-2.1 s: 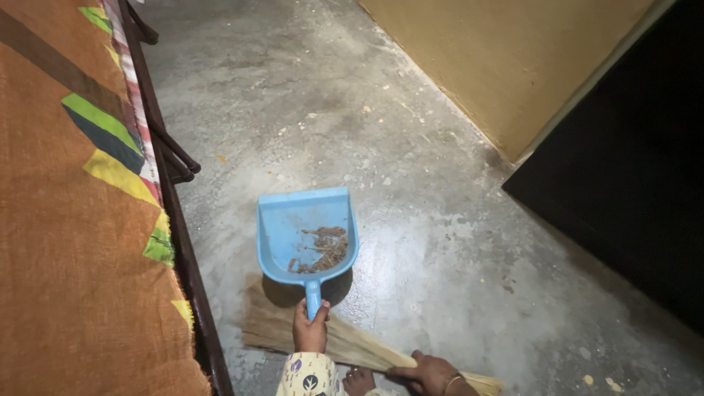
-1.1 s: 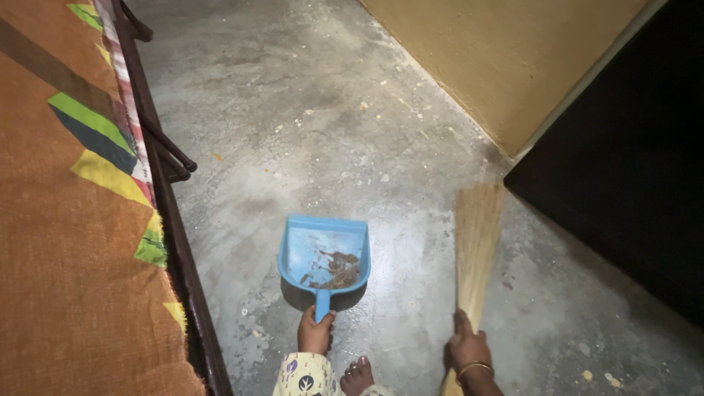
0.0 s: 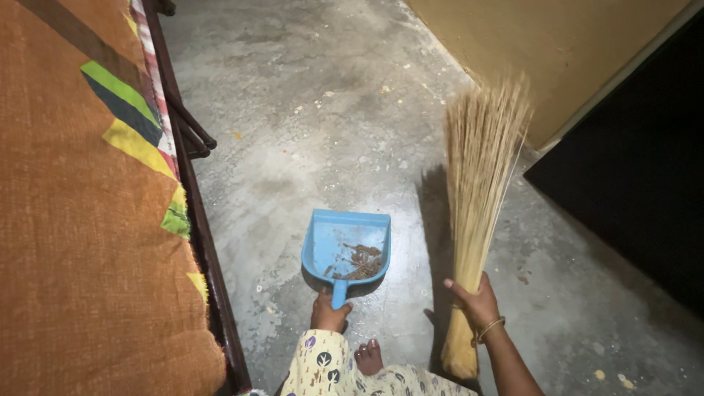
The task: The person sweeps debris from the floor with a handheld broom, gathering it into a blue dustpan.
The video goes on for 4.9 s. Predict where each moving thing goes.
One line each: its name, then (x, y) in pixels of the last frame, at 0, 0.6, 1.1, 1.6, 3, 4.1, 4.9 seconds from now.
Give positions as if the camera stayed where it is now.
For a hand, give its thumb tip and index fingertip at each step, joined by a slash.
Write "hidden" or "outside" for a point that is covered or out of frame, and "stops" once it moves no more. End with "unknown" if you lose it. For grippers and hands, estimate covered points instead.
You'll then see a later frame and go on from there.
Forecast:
blue dustpan: (347, 250) (350, 249) (349, 253) (349, 247) (282, 208) (280, 213) (288, 208)
straw hand broom: (476, 218) (503, 154) (519, 179) (548, 161) (280, 315) (439, 299) (490, 262)
left hand: (349, 304)/(324, 290) (357, 309)/(328, 288) (359, 308)/(331, 286) (360, 301)/(331, 280) (325, 274)/(305, 260) (321, 276)/(304, 263) (306, 267)/(292, 254)
right hand: (449, 283)/(464, 273) (453, 226)/(467, 216) (460, 257)/(479, 239) (467, 252)/(481, 237) (358, 369)/(350, 342) (500, 330)/(509, 335) (546, 330)/(510, 303)

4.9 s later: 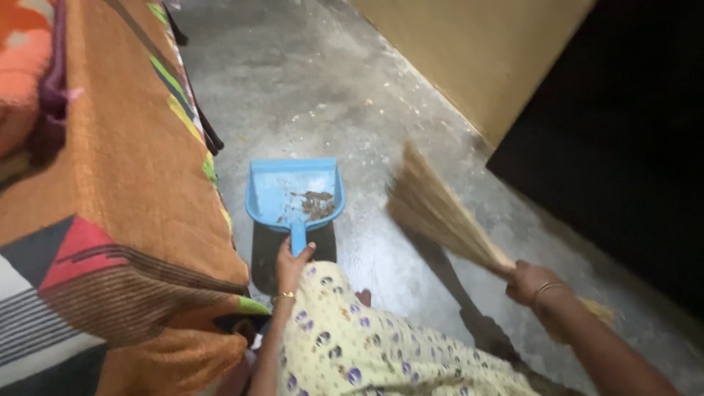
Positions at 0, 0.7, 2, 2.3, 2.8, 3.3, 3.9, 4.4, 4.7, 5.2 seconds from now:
blue dustpan: (295, 197) (297, 189) (290, 201) (268, 203) (292, 174) (318, 213) (318, 212) (323, 207) (324, 169) (321, 142)
straw hand broom: (468, 238) (423, 220) (452, 242) (469, 210) (422, 187) (426, 177) (466, 144) (420, 174) (427, 187) (345, 232)
left hand: (310, 246)/(298, 238) (319, 245)/(307, 234) (306, 252)/(295, 245) (294, 241)/(289, 240) (307, 222)/(298, 217) (325, 258)/(316, 249) (326, 260)/(314, 252) (326, 252)/(316, 244) (322, 209)/(314, 201) (334, 208)/(327, 201)
right hand: (517, 291)/(487, 272) (474, 282)/(448, 255) (510, 263)/(480, 252) (481, 256)/(473, 236) (405, 206)/(415, 195) (424, 211)/(429, 195) (438, 198)/(450, 179) (418, 221)/(420, 198) (423, 220)/(424, 203) (371, 267)/(357, 252)

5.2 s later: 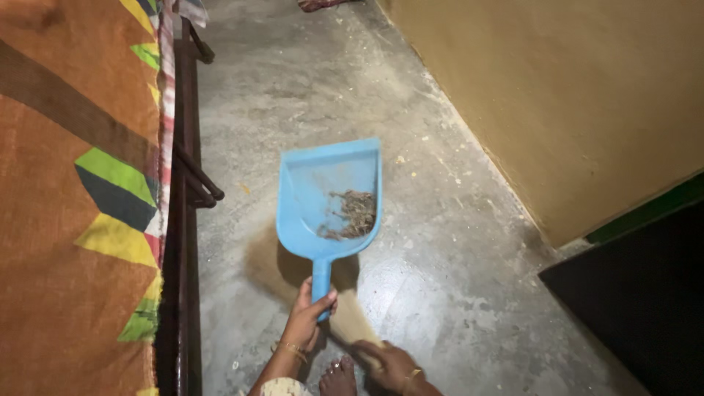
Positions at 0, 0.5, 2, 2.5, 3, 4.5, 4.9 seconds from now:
blue dustpan: (329, 205) (326, 223) (323, 235) (317, 222) (281, 215) (334, 240) (350, 254)
straw hand broom: (343, 314) (277, 310) (373, 319) (416, 260) (424, 282) (401, 206) (434, 230)
left hand: (334, 293)/(327, 278) (347, 310)/(335, 296) (336, 314)/(325, 300) (329, 282)/(320, 275) (277, 265)/(293, 269) (329, 293)/(322, 283) (347, 294)/(344, 294)
right hand: (370, 367)/(355, 343) (341, 373)/(326, 352) (400, 356)/(388, 336) (424, 316)/(420, 292) (442, 337)/(432, 319) (411, 248)/(412, 233) (449, 271)/(447, 252)

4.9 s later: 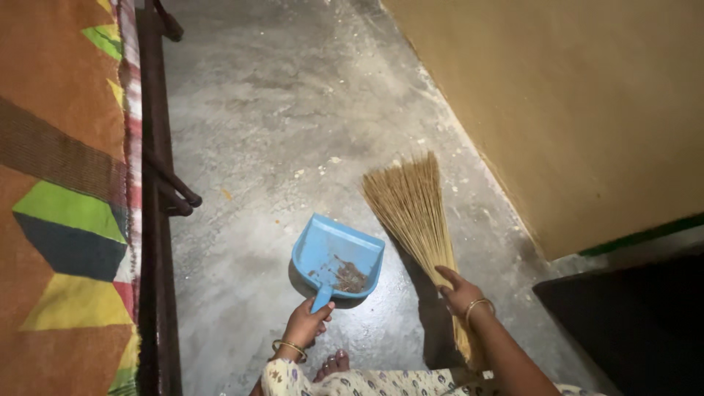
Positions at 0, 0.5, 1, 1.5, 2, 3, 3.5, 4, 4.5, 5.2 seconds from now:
blue dustpan: (338, 261) (335, 247) (342, 232) (343, 231) (343, 233) (334, 241) (332, 242) (323, 247) (323, 252) (317, 249)
straw hand broom: (429, 242) (527, 165) (497, 214) (514, 203) (474, 233) (499, 246) (488, 230) (445, 254) (501, 252) (511, 290)
left hand: (332, 304)/(328, 302) (315, 296)/(311, 274) (311, 274)/(301, 251) (307, 269)/(304, 247) (304, 271)/(305, 247) (292, 288)/(294, 261) (291, 297)/(292, 261) (285, 301)/(284, 266) (282, 298)/(282, 268) (276, 297)/(276, 268)
right hand: (440, 287)/(440, 266) (552, 219)/(565, 197) (517, 245)/(521, 246) (534, 231)/(533, 222) (518, 267)/(496, 229) (529, 300)/(530, 269) (531, 280)/(522, 238) (495, 298)/(476, 258) (537, 294)/(534, 268) (553, 348)/(547, 312)

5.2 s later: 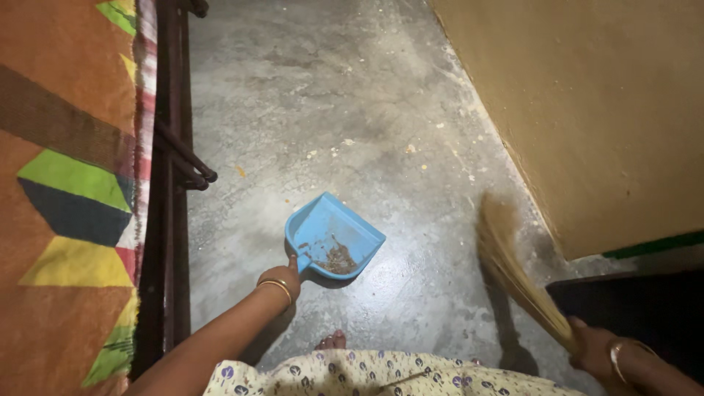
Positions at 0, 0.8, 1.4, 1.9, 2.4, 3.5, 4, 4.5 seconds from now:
blue dustpan: (332, 239) (324, 235) (320, 236) (319, 239) (317, 252) (310, 251) stops
straw hand broom: (530, 295) (414, 181) (489, 198) (454, 223) (461, 217) (435, 250) (461, 236) (459, 218)
left hand: (290, 283)/(291, 254) (292, 288)/(286, 258) (283, 292)/(282, 261) (288, 300)/(285, 267) (286, 332)/(286, 285) (281, 328)/(279, 285) (274, 336)/(281, 297) (273, 332)/(282, 301)
right hand: (572, 359)/(568, 321) (445, 217)/(440, 199) (551, 255)/(542, 220) (520, 264)/(504, 228) (504, 266)/(492, 233) (497, 285)/(475, 250) (505, 293)/(497, 255) (504, 279)/(496, 243)

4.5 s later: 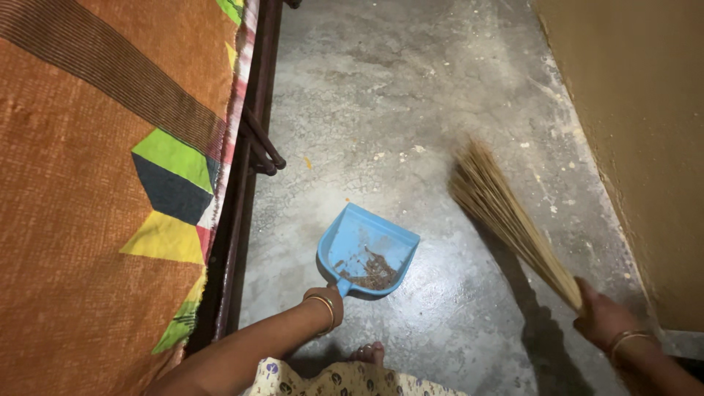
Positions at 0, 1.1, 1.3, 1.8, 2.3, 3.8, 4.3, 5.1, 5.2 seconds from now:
blue dustpan: (366, 252) (362, 177) (364, 121) (373, 175) (388, 177) (385, 169) (384, 167) (409, 160) (409, 151)
straw hand broom: (530, 244) (498, 236) (418, 288) (442, 292) (470, 278) (375, 258) (484, 229) (527, 284) (548, 292)
left hand: (319, 328)/(331, 299) (345, 248)/(335, 232) (347, 208)/(334, 190) (355, 242)/(347, 232) (357, 245)/(349, 232) (362, 244)/(355, 227) (362, 239)/(353, 223) (349, 206)/(347, 197) (348, 199)/(342, 192)
right hand: (578, 322)/(573, 279) (536, 309)/(520, 277) (456, 334)/(437, 322) (501, 338)/(470, 313) (510, 332)/(490, 299) (392, 282)/(388, 268) (478, 270)/(484, 252) (511, 327)/(521, 300) (512, 336)/(532, 308)

